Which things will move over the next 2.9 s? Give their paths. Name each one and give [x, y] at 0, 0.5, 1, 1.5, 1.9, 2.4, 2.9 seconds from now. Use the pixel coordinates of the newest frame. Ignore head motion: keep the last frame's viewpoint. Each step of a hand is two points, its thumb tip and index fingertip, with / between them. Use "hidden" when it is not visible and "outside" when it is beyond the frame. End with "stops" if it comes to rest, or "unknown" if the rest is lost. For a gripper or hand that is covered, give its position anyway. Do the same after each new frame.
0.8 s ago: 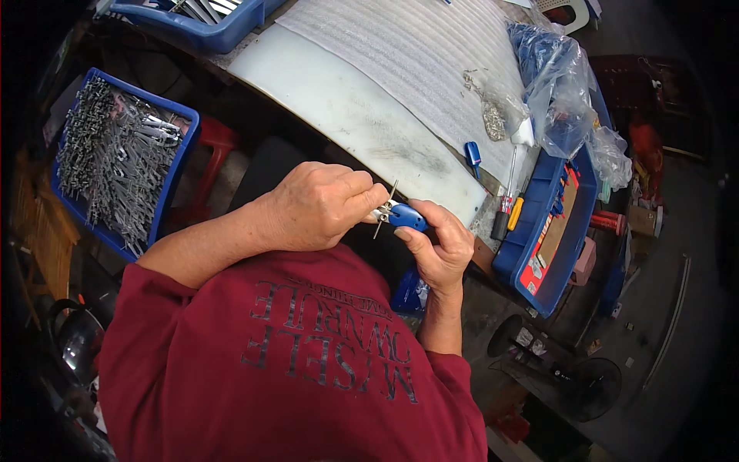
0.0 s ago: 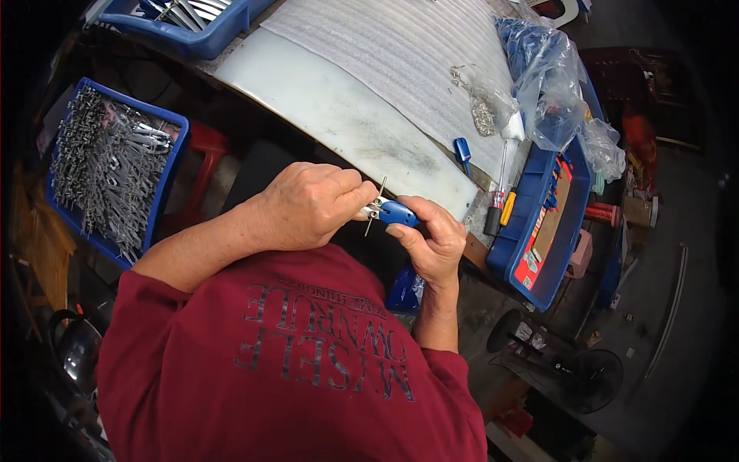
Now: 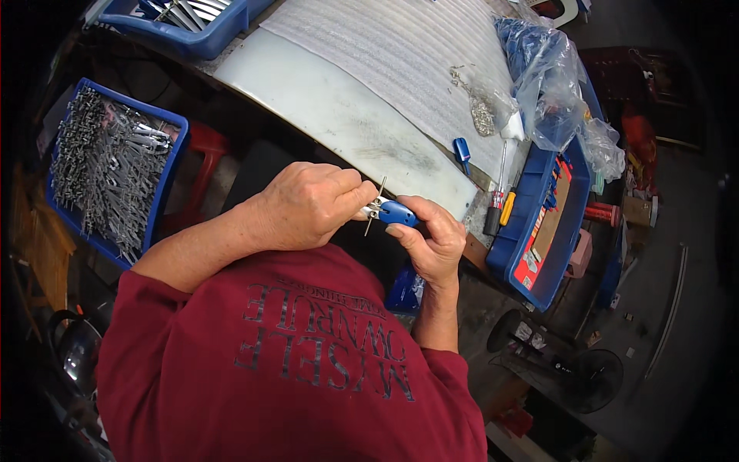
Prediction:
metal tongs with blue end cap and cross pin: [383, 210] [387, 205] [387, 205] [384, 205] [385, 201] [379, 182] [378, 185]
left hand: [355, 214]/[366, 194] [361, 212]/[370, 190] [361, 212]/[371, 190] [362, 213]/[369, 193] [359, 209]/[368, 187] [353, 185]/[366, 167] [355, 190]/[367, 172]
right hand: [386, 225]/[403, 199] [387, 224]/[405, 195] [388, 223]/[405, 195] [388, 221]/[405, 193] [386, 220]/[402, 190] [398, 208]/[423, 167] [388, 205]/[404, 175]

